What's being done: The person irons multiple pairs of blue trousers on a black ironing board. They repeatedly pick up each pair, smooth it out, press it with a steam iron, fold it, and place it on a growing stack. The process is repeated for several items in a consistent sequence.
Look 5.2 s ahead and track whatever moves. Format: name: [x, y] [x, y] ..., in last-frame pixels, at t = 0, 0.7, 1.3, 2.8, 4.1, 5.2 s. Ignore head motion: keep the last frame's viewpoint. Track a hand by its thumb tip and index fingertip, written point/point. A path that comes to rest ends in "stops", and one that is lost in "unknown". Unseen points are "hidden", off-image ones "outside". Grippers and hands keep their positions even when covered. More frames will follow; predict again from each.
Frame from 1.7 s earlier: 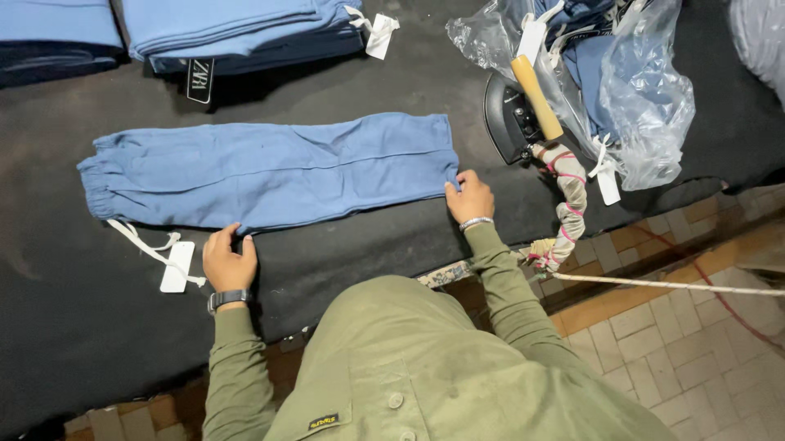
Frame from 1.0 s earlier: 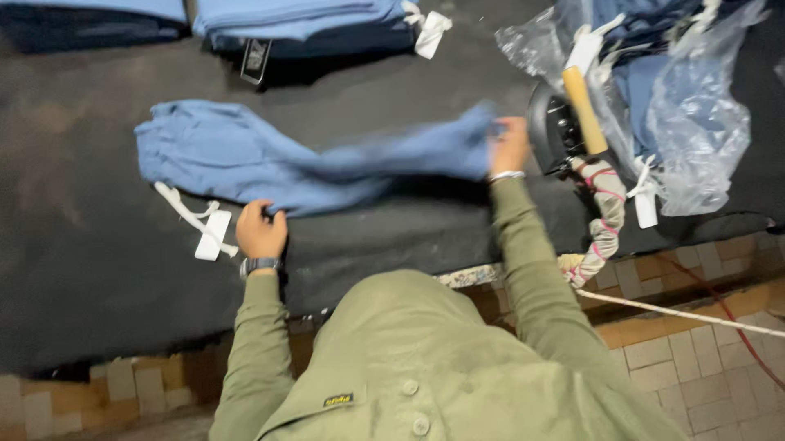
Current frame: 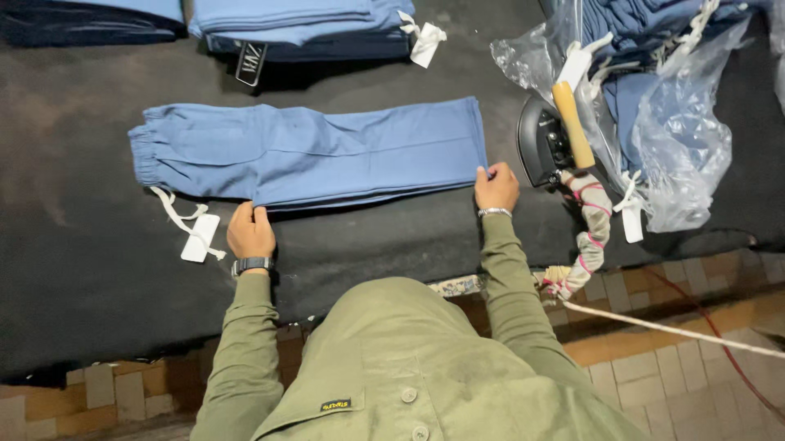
steam iron with wooden handle: [552, 138] [552, 138] [552, 138] [493, 130] [376, 135] [289, 153]
left hand: [260, 205]/[258, 206] [89, 140]/[92, 150] [283, 204]/[277, 206] [299, 211]/[293, 210] [300, 211]/[297, 210] [181, 172]/[157, 167]
right hand: [480, 167]/[492, 172] [486, 110]/[494, 97] [491, 140]/[488, 133] [517, 132]/[524, 115] [405, 132]/[397, 118] [316, 150]/[315, 133]

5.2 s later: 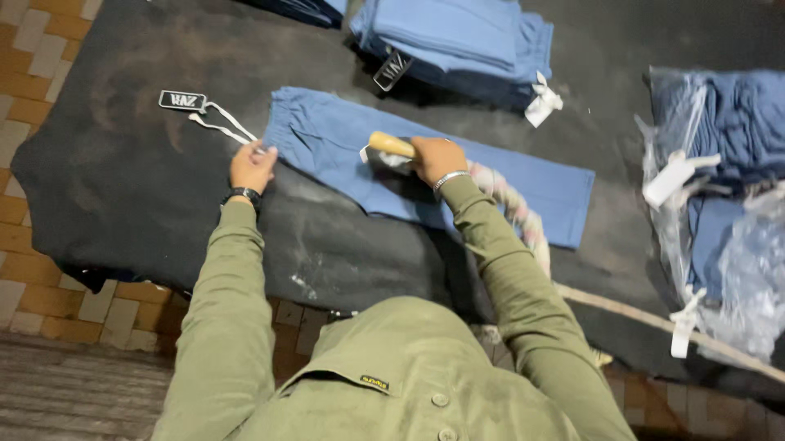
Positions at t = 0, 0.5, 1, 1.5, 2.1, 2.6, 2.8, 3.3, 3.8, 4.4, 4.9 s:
blue drawstring trousers: [423, 184] [423, 184] [423, 184] [423, 184] [423, 184] [423, 184] [434, 174] [426, 124] [426, 169] [418, 169] [418, 169]
steam iron with wooden handle: [395, 159] [401, 136] [333, 141] [324, 111] [489, 164] [610, 208] [646, 219] [646, 219] [646, 219] [646, 219] [633, 223]
left hand: [283, 140]/[262, 128] [282, 137]/[272, 129] [271, 135]/[266, 133] [271, 134]/[266, 132] [258, 142]/[247, 139] [334, 107]/[331, 89] [362, 119]/[371, 100] [272, 121]/[279, 116] [312, 196]/[309, 191] [435, 233]/[440, 198] [418, 240]/[416, 208]
right hand: [406, 163]/[412, 148] [407, 139]/[426, 135] [344, 148]/[357, 134] [332, 120]/[343, 107] [489, 178]/[506, 173] [633, 213]/[639, 210] [584, 183]/[597, 151] [600, 185]/[602, 177] [574, 247]/[573, 241] [540, 215]/[571, 190] [633, 222]/[659, 222]

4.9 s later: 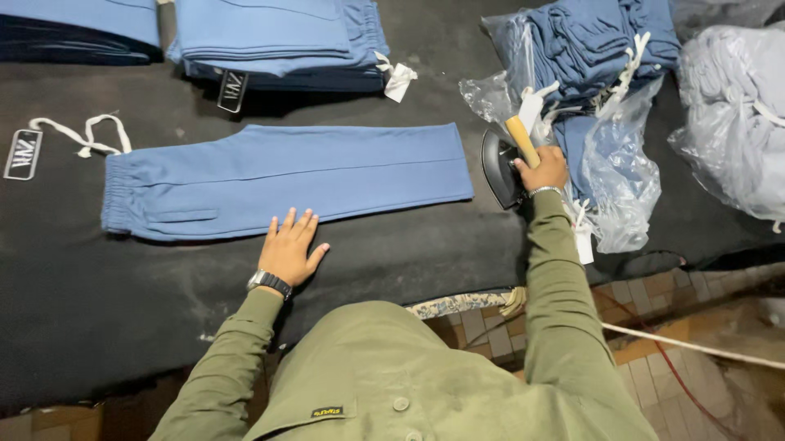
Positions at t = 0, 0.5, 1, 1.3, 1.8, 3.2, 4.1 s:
steam iron with wooden handle: [507, 162] [415, 134] [376, 137] [316, 141] [264, 133] [455, 152] [512, 166]
left hand: [325, 245]/[313, 215] [327, 243]/[315, 212] [133, 200]/[104, 193] [140, 214]/[111, 202] [136, 217]/[111, 203] [80, 231]/[48, 218] [392, 198]/[365, 152]
right hand: [512, 160]/[533, 152] [420, 138]/[434, 123] [384, 145]/[398, 134] [333, 149]/[341, 134] [290, 136]/[299, 122] [459, 157]/[475, 148] [435, 134]/[440, 121]

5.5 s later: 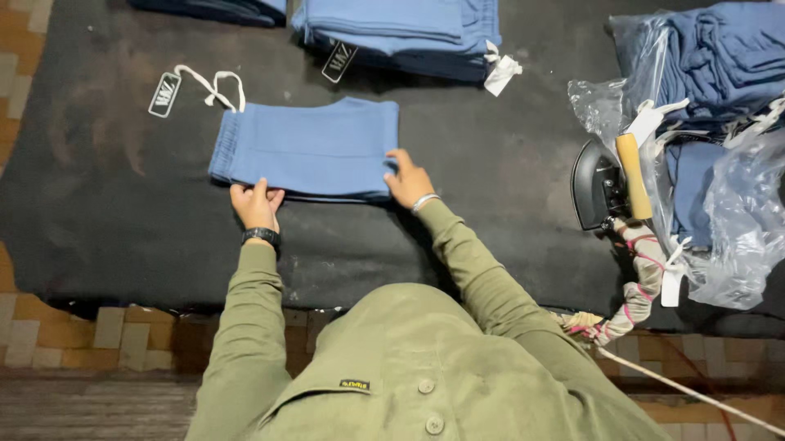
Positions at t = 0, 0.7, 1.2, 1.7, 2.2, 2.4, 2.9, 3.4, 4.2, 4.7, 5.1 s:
blue drawstring trousers: [309, 149] [314, 151] [311, 152] [310, 150] [309, 152] [318, 162] [423, 181] [420, 162] [400, 2] stops
left hand: [264, 175]/[252, 172] [260, 178]/[254, 174] [286, 187]/[294, 183] [373, 194]/[370, 190] [366, 196]/[366, 170] [385, 151]/[377, 149] [346, 143]/[336, 112] [349, 176]/[347, 180] [300, 32]/[281, 32] [380, 202]/[379, 190] [380, 207]/[380, 203]
right hand: [386, 176]/[392, 155] [360, 161]/[383, 127] [425, 179]/[427, 170] [407, 188]/[416, 170] [382, 186]/[377, 179] [425, 169]/[413, 159] [554, 177]/[516, 155] [487, 179]/[512, 161] [513, 61]/[507, 64] [604, 181]/[632, 180] [671, 164]/[681, 165]

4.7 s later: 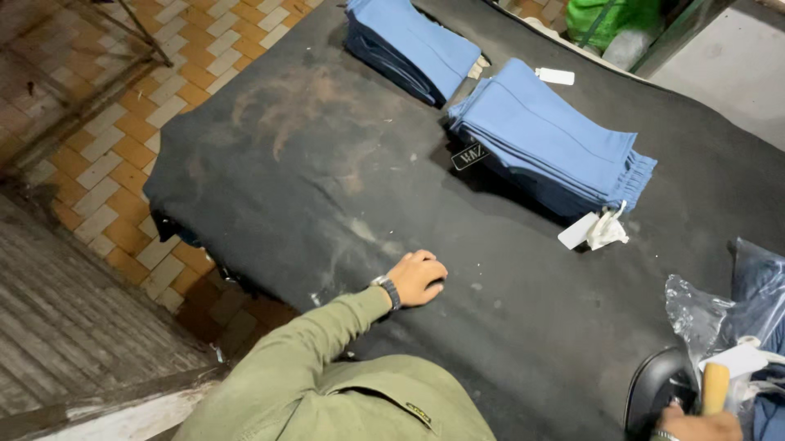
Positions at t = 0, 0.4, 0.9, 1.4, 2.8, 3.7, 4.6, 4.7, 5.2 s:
steam iron with wooden handle: [677, 394] [676, 414] stops
blue drawstring trousers: outside outside outside outside [528, 288] [452, 238] [409, 226] [420, 239] [447, 240]
left hand: [436, 288]/[441, 278] [434, 294]/[436, 289] [425, 289]/[427, 286] [425, 283]/[427, 279] [423, 380]/[450, 326] [327, 168]/[316, 137] [383, 249]/[380, 234] [381, 247]/[378, 234] [383, 250]/[375, 244]
right hand: [670, 400]/[705, 419] [760, 431]/[773, 439] outside outside [468, 352]/[496, 335] [593, 334]/[604, 336] [484, 340]/[480, 327] [574, 327]/[580, 327] [580, 362]/[596, 379]

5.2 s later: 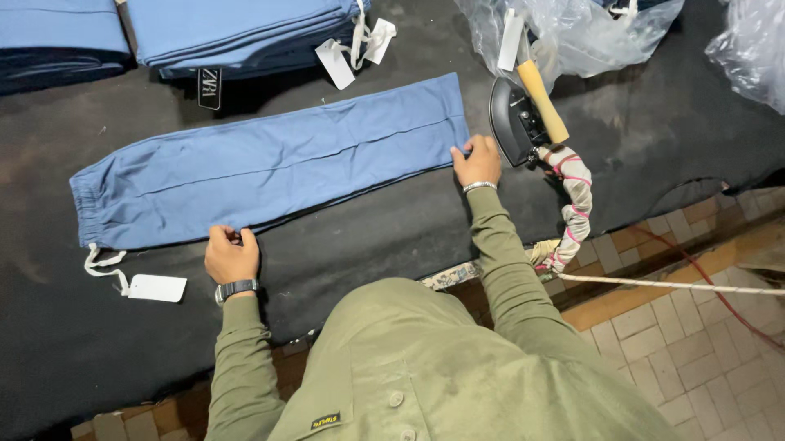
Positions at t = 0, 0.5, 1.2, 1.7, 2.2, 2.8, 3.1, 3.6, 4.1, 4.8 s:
steam iron with wooden handle: [522, 118] [522, 118] [522, 118] [522, 118] [522, 118] [522, 118] [524, 110] [433, 135] [404, 157] [332, 127]
blue drawstring trousers: [276, 165] [275, 165] [209, 151] [280, 170] [288, 169] [278, 172] stops
left hand: [243, 228]/[231, 232] [246, 227]/[237, 228] outside [242, 238]/[235, 240] [313, 197]/[297, 178] [348, 153]/[328, 120] [311, 194]/[287, 166] [317, 196]/[289, 166] [243, 247]/[232, 242] [257, 240]/[244, 237]
right hand: [450, 146]/[467, 146] [450, 145]/[473, 141] [446, 87]/[454, 83] [459, 117]/[463, 112] [472, 138]/[472, 129] [437, 119]/[444, 84] [531, 106]/[556, 100] [442, 128]/[456, 111] [423, 150]/[421, 136] [345, 130]/[347, 116]

